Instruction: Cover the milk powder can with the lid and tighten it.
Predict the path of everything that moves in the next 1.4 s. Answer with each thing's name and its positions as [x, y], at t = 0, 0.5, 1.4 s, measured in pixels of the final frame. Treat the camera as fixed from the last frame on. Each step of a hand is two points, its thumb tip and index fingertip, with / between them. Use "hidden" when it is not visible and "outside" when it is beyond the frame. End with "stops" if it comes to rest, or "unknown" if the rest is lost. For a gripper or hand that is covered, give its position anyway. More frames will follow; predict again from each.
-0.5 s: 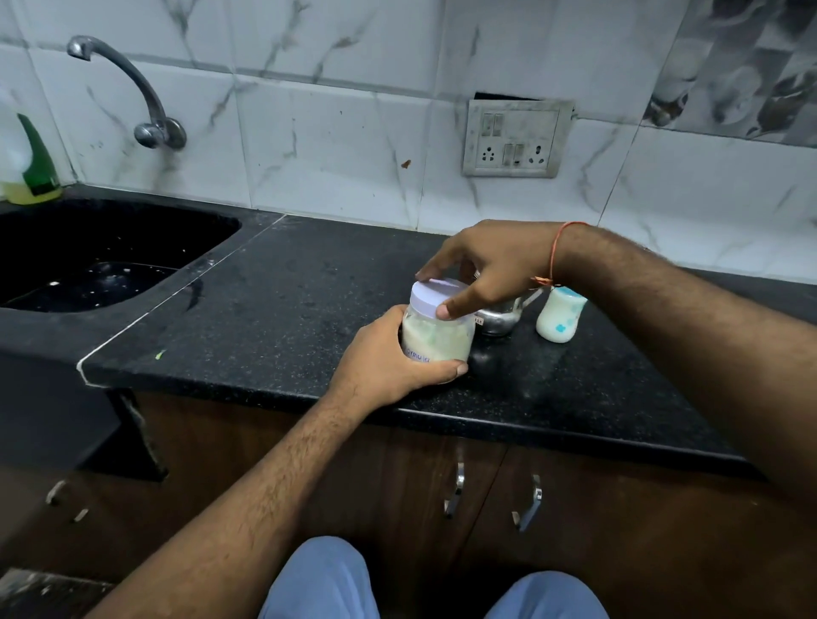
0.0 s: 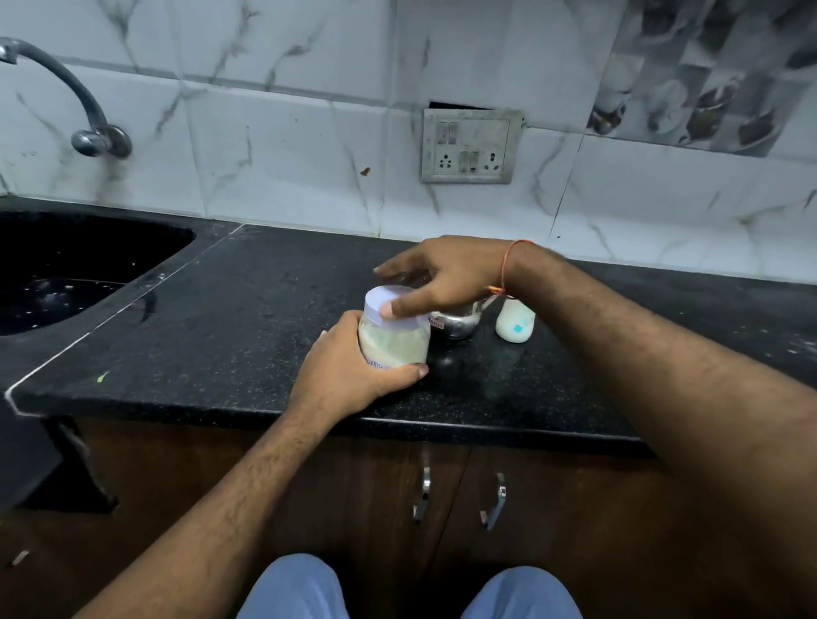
left hand: [424, 370]/[379, 329] [428, 365]/[375, 331] [401, 371]/[366, 315]
right hand: [383, 308]/[384, 289] [386, 325]/[360, 296] [516, 272]/[541, 237]

